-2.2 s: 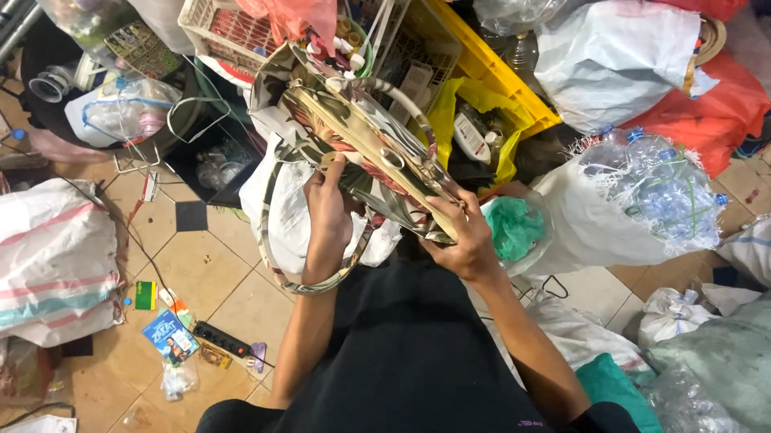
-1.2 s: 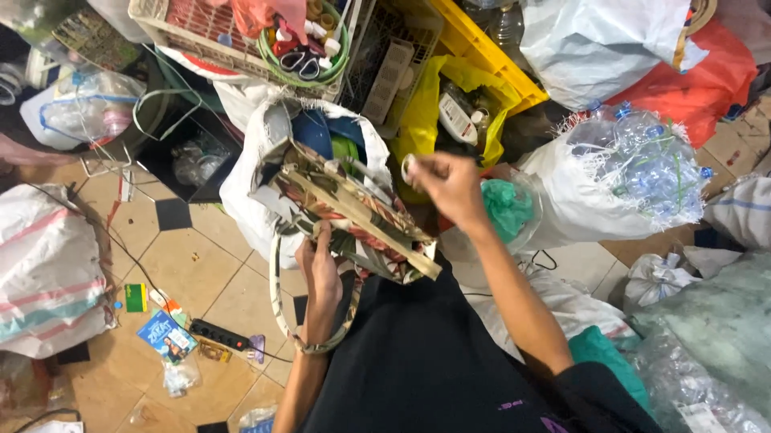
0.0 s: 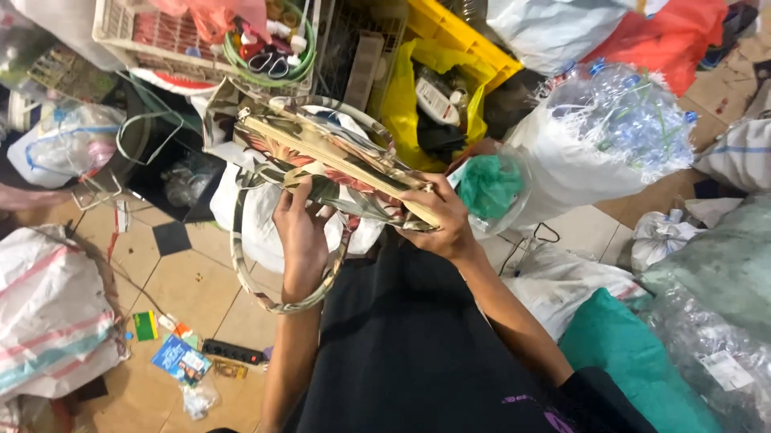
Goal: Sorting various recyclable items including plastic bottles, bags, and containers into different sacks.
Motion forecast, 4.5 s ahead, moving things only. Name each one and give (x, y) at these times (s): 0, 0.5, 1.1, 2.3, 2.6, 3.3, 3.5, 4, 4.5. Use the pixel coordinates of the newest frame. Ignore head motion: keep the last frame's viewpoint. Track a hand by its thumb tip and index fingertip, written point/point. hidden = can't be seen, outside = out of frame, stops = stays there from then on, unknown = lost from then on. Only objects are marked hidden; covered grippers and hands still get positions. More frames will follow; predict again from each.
floral fabric handbag: (331, 162) (407, 168) (414, 179) (363, 158) (366, 178) (383, 203) (413, 179) (461, 145) (503, 122)
left hand: (305, 182)/(309, 176) (304, 207)/(317, 197) (409, 80)/(424, 55) (344, 178)/(303, 141) (353, 192)/(335, 134) (365, 212)/(371, 203) (403, 187)/(414, 178) (446, 158)/(464, 131) (458, 114)/(484, 93)
right hand: (393, 221)/(406, 187) (459, 184)/(466, 175) (460, 202)/(460, 188) (444, 202)/(453, 196) (431, 217)/(430, 208) (450, 253)/(459, 223) (434, 233)/(460, 167) (483, 166)/(492, 136) (523, 145)/(542, 117)

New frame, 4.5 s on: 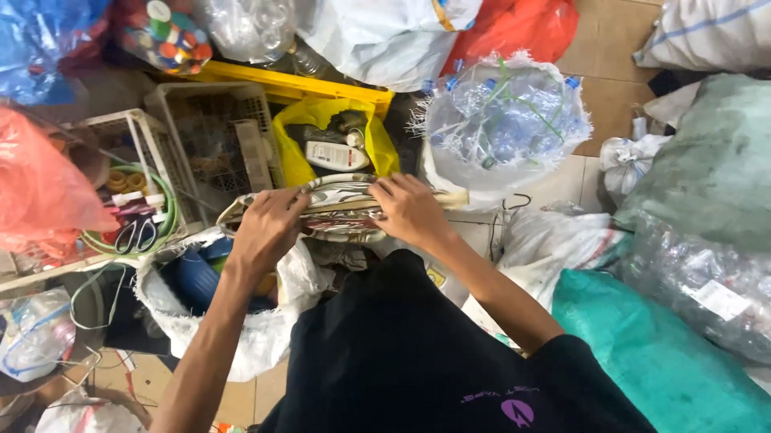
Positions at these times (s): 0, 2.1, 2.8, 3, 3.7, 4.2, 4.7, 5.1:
red printed rice sack with green plastic inside: (412, 223) (412, 223) (412, 223) (412, 223) (391, 206) (389, 195) (421, 207) (434, 221)
left hand: (294, 221)/(306, 196) (332, 227)/(325, 214) (353, 263)/(350, 256) (357, 265)/(356, 259) (350, 274)/(349, 269) (358, 228)/(353, 230) (397, 230)/(394, 236) (404, 247)/(401, 252)
right hand: (372, 220)/(374, 190) outside (407, 246)/(409, 242) (384, 254)/(384, 242) (396, 258)/(395, 257) (433, 273)/(428, 266) (453, 304)/(449, 297) (462, 318)/(456, 310)

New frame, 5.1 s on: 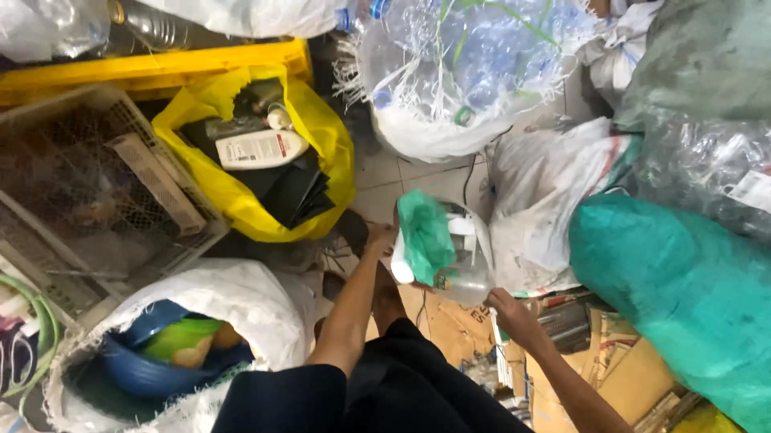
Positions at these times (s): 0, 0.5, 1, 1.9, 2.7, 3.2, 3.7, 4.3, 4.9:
red printed rice sack with green plastic inside: (441, 247) (461, 252) (475, 247) (502, 197) (345, 172) (79, 185) (101, 165) (82, 168) (134, 158)
left hand: (399, 228)/(397, 233) (405, 255)/(402, 248) (412, 293)/(410, 292) (435, 330)/(435, 331) outside unknown
right hand: (497, 308)/(487, 300) (539, 313)/(526, 303) (585, 300)/(580, 295) (624, 209)/(617, 208) unknown

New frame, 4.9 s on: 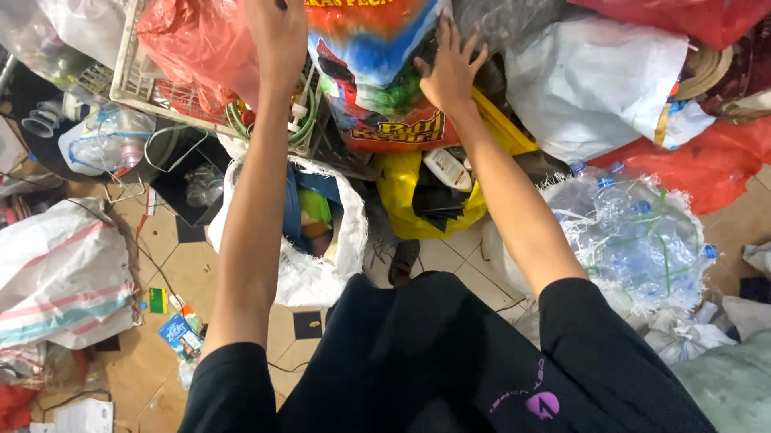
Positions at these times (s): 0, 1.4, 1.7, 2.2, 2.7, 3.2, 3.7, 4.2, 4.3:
red printed rice sack with green plastic inside: (379, 72) (367, 100) stops
white sack of clear plastic bottles: (620, 241) (620, 241) (620, 241) (591, 231) (584, 219) (592, 228) (576, 225) (574, 210) (567, 210)
right hand: (419, 57)/(446, 16) (430, 328)/(430, 308) (522, 333)/(519, 321) (653, 210)/(656, 183) (644, 206)/(655, 197) (653, 221)/(658, 209) (646, 241)/(655, 236) (619, 234)/(629, 228) (621, 233)/(623, 224)

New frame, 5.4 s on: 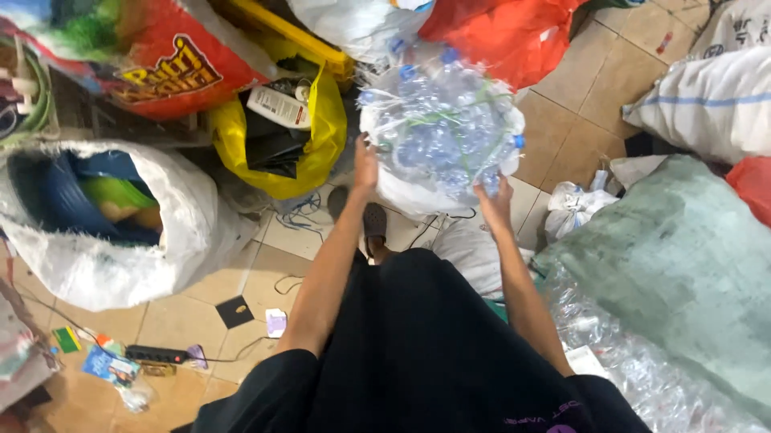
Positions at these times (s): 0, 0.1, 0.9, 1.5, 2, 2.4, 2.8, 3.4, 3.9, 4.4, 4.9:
white sack of clear plastic bottles: (440, 135) (436, 141) (416, 151) (408, 135) (417, 146) (416, 144) (414, 140) (423, 105) stops
left hand: (374, 148)/(366, 134) (364, 145)/(361, 130) (344, 142)/(342, 140) (338, 148)/(336, 144) (349, 119)/(349, 114) (355, 107)/(357, 110) (345, 120)/(350, 110) (341, 137)/(356, 128) (369, 172)/(354, 162) (348, 221)/(347, 213) (267, 270)/(272, 257)
right hand: (476, 184)/(497, 170) (469, 187)/(493, 173) (455, 196)/(478, 181) (451, 187)/(473, 169) (435, 203)/(460, 195) (430, 203)/(455, 195) (428, 201)/(455, 191) (467, 195)/(490, 185) (471, 190)/(483, 179) (427, 203)/(433, 187) (332, 227)/(331, 222)

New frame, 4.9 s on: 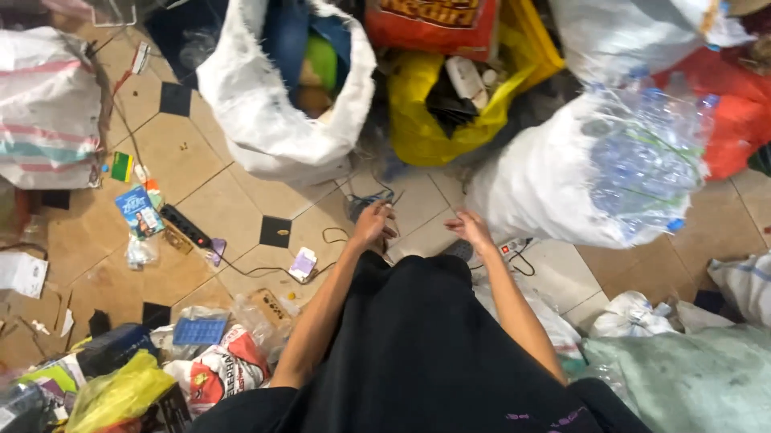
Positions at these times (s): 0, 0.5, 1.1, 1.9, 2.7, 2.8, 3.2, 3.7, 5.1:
white sack of blue and green bowls: (289, 87) (289, 87) (252, 56) (272, 49) (239, 27) stops
black bin with clear plastic cups: (187, 42) (187, 42) (187, 42) (187, 42) (187, 42) (187, 42) (187, 42) (209, 39) outside
left hand: (387, 205)/(392, 199) (282, 169)/(288, 163) (244, 103)/(209, 102) (207, 107)/(213, 106) (158, 76)/(168, 80) (154, 68)/(159, 73) (173, 45)/(166, 47) (181, 45)/(185, 50) outside
right hand: (460, 212)/(455, 208) (352, 171)/(348, 167) (298, 100)/(338, 101) (277, 106)/(301, 88) (183, 53)/(194, 54) (181, 57)/(194, 61) (187, 63)/(215, 76) (219, 65)/(234, 68) (80, 0)/(104, 16)

